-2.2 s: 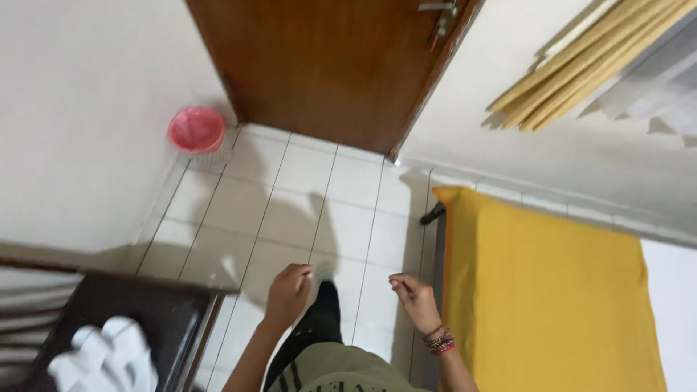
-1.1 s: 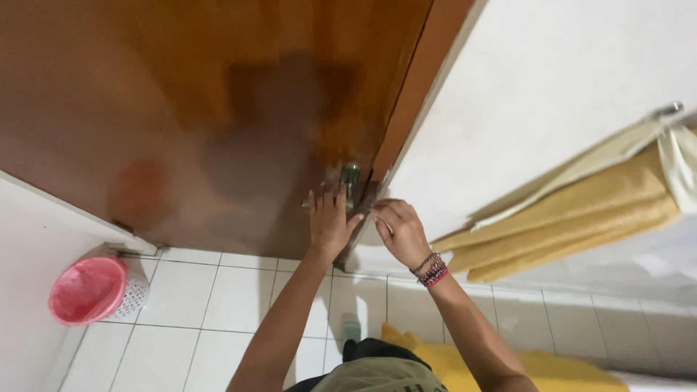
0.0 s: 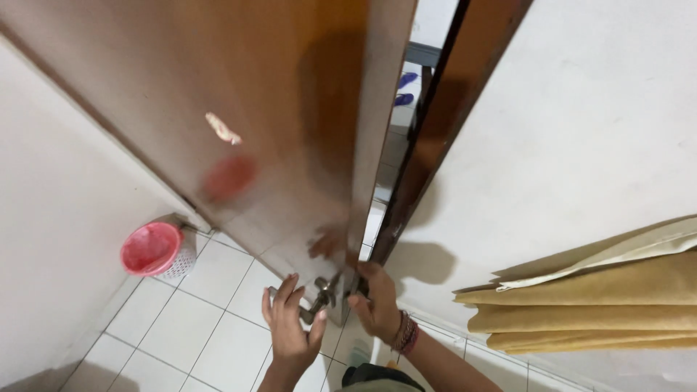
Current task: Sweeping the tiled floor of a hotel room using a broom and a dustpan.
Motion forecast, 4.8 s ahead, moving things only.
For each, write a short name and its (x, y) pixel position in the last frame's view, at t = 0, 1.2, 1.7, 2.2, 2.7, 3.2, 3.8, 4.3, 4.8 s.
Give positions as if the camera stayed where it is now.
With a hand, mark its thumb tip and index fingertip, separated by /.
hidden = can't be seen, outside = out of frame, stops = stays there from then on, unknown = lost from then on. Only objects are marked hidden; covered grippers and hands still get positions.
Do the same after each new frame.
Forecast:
brown wooden door: (251, 131) hidden hidden (177, 303) stops
green mop with orange handle: hidden (347, 65) (347, 65) (347, 65) (347, 65) (347, 65) (347, 65) (337, 37) (343, 35)
right hand: (355, 297)/(358, 267) (194, 370)/(185, 366) (198, 191)/(188, 186) (259, 107)/(253, 101) (345, 63)/(345, 61) (368, 2)/(367, 3) outside outside outside

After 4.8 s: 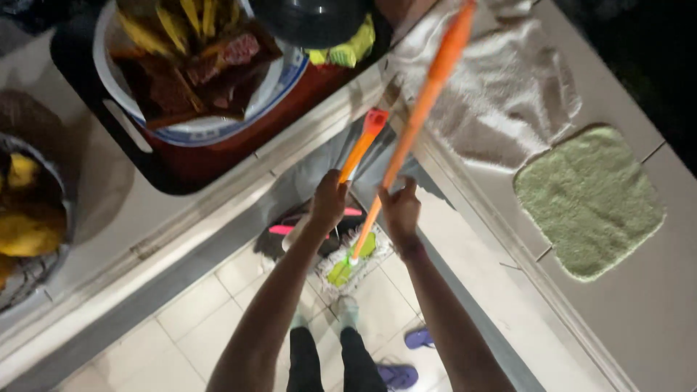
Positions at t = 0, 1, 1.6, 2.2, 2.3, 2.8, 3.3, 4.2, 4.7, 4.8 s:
pink broom with orange handle: (345, 174) (341, 225) (359, 245) (242, 333) (216, 348) outside outside outside outside outside
grey dustpan with white handle: (310, 234) (301, 234) (217, 304) outside outside outside outside outside hidden hidden
green mop with orange handle: (372, 216) (373, 198) (373, 198) (373, 198) (373, 198) hidden hidden hidden hidden hidden
left hand: (347, 180)/(341, 177) (303, 253)/(292, 238) outside outside outside outside outside outside outside outside
right hand: (380, 184)/(395, 181) (325, 233)/(325, 230) (281, 348)/(274, 340) outside outside outside outside outside unknown

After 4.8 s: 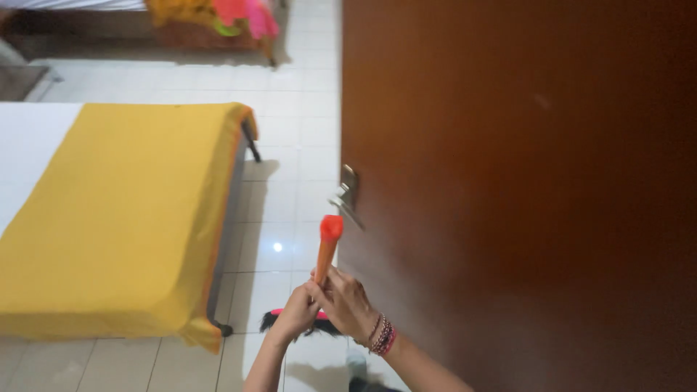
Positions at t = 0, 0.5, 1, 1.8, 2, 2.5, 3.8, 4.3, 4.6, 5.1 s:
pink broom with orange handle: (321, 277) (239, 141) (291, 59) outside outside outside outside outside outside outside
left hand: (323, 296)/(327, 293) (255, 181)/(261, 175) (298, 86)/(297, 81) (308, 4)/(310, 0) outside outside outside outside outside outside
right hand: (309, 288)/(316, 278) (202, 109)/(209, 115) (327, 27)/(325, 26) outside outside outside outside outside outside outside

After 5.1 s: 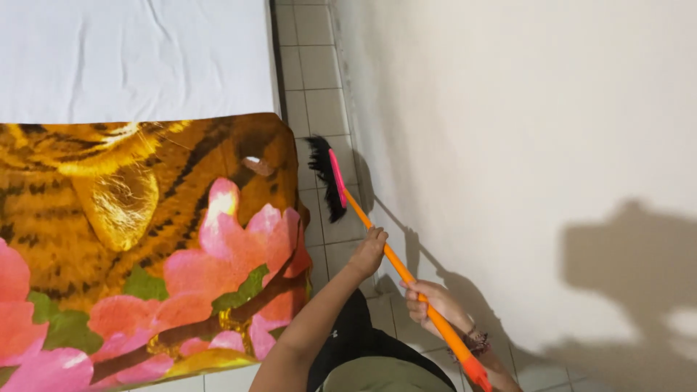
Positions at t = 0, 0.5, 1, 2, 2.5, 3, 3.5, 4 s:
pink broom with orange handle: (381, 244) (350, 113) (333, 37) (313, 15) (344, 57) (310, 92) (356, 158) (333, 173)
left hand: (381, 246)/(385, 236) (357, 132)/(359, 116) (341, 64)/(341, 46) (316, 33)/(318, 23) (352, 66)/(351, 61) (320, 114)/(319, 99) (364, 181)/(364, 167) (347, 202)/(345, 181)
right hand: (412, 283)/(404, 285) (368, 145)/(367, 151) (348, 66)/(353, 57) (323, 26)/(324, 32) (366, 79)/(373, 87) (335, 111)/(334, 107) (378, 190)/(381, 185) (366, 198)/(364, 189)

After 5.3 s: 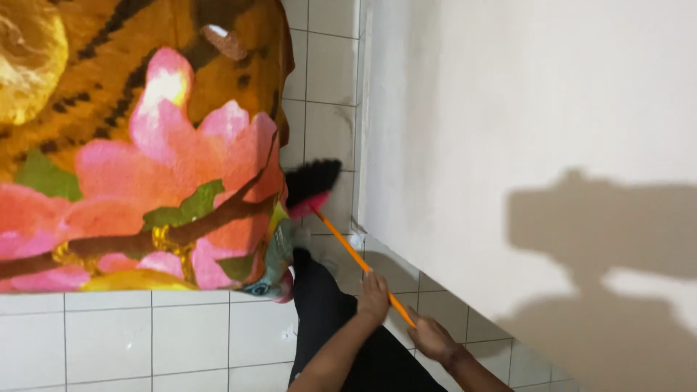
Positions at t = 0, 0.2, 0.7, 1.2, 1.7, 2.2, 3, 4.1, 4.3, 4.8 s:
pink broom with orange handle: (363, 265) (386, 307) (346, 333) outside outside outside outside outside outside outside
left hand: (388, 298)/(380, 273) (409, 344)/(403, 312) (356, 351)/(356, 333) outside outside outside outside outside outside outside
right hand: (411, 329)/(406, 306) (441, 384)/(436, 358) outside/(369, 378) outside outside outside outside outside outside outside

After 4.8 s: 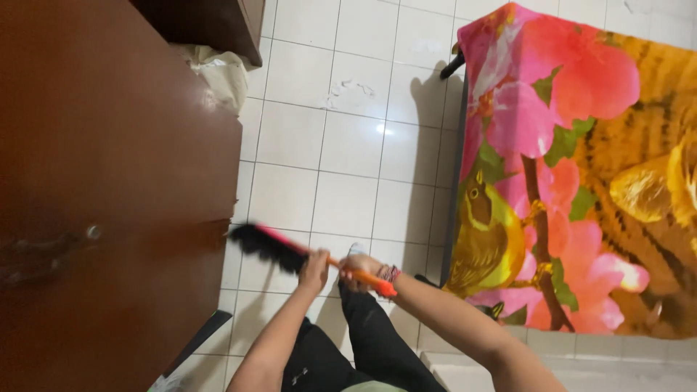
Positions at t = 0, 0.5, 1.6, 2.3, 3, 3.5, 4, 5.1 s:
pink broom with orange handle: (332, 262) (397, 185) (378, 107) (453, 53) outside outside outside outside
left hand: (326, 259)/(329, 253) (396, 201)/(395, 180) (384, 124)/(386, 106) (447, 81)/(459, 71) (425, 10)/(432, 9) outside outside outside
right hand: (339, 266)/(345, 272) (423, 215)/(418, 219) (400, 114)/(396, 122) (481, 70)/(469, 72) outside outside outside outside

